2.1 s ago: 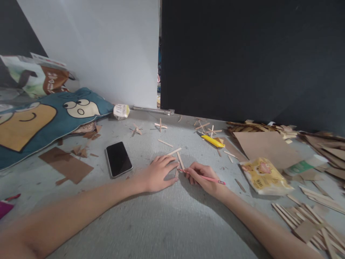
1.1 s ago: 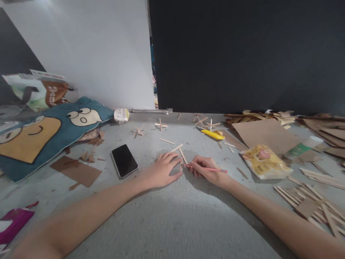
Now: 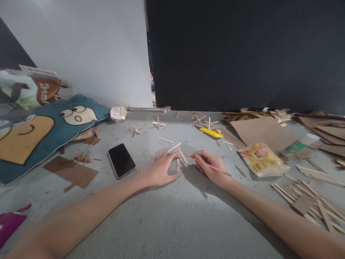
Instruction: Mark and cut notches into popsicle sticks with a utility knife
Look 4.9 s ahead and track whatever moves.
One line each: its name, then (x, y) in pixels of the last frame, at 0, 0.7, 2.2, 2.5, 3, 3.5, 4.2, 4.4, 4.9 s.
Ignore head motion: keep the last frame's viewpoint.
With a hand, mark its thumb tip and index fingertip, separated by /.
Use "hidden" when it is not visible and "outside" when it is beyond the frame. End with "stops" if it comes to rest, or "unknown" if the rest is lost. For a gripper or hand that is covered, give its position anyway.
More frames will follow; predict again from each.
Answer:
pink pen-shaped craft knife: (208, 165) (201, 165) (202, 158) (200, 156) stops
left hand: (180, 175)/(184, 156) (180, 173)/(183, 156) (186, 181)/(183, 159) stops
right hand: (194, 156)/(191, 160) (194, 159)/(189, 155) (184, 165)/(183, 167) (184, 163)/(184, 166) (184, 162)/(185, 166) (183, 162)/(186, 167) (183, 165)/(186, 169) (184, 163)/(187, 167) (182, 167)/(185, 170)

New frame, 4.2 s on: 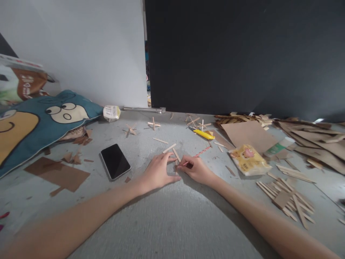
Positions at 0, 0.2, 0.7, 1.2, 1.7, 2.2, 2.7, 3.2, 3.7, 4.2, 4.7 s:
pink pen-shaped craft knife: (194, 158) (194, 156) (193, 157) (195, 156) (193, 157) (196, 155) (204, 155) (206, 159) (202, 169) stops
right hand: (178, 167)/(181, 170) (179, 164)/(182, 168) (177, 168)/(180, 172) (179, 165)/(181, 169) (177, 167)/(180, 171) (181, 161)/(182, 165) (184, 160)/(184, 150) (208, 152)/(195, 153) (187, 164)/(186, 167) (185, 168)/(182, 169) (185, 169)/(182, 169)

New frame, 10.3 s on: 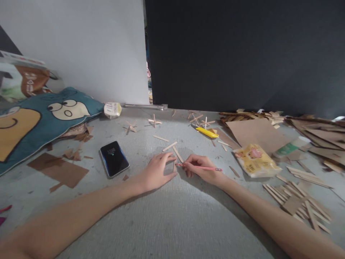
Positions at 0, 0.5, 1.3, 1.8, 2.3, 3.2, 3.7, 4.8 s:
pink pen-shaped craft knife: (199, 168) (199, 168) (199, 169) (200, 168) (200, 169) (199, 168) (200, 169) (206, 164)
left hand: (177, 173)/(177, 156) (176, 173)/(176, 156) (177, 173)/(177, 156) (176, 174)/(176, 157) (176, 174)/(176, 156) (177, 174)/(176, 156) (177, 174)/(176, 156) (157, 159)/(163, 148)
right hand: (183, 163)/(185, 169) (183, 163)/(185, 170) (183, 163)/(184, 170) (183, 164)/(185, 170) (183, 164)/(185, 170) (183, 164)/(185, 170) (183, 164)/(185, 170) (192, 155)/(191, 162)

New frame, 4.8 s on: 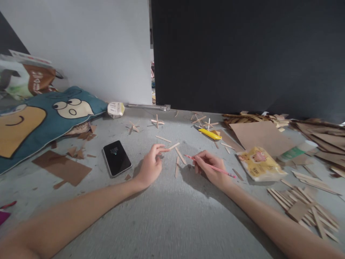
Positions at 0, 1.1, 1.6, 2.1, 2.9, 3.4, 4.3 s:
pink pen-shaped craft knife: (209, 166) (202, 173) stops
left hand: (159, 159)/(166, 148) (180, 176)/(181, 159) stops
right hand: (195, 156)/(194, 163) (186, 168)/(188, 174) stops

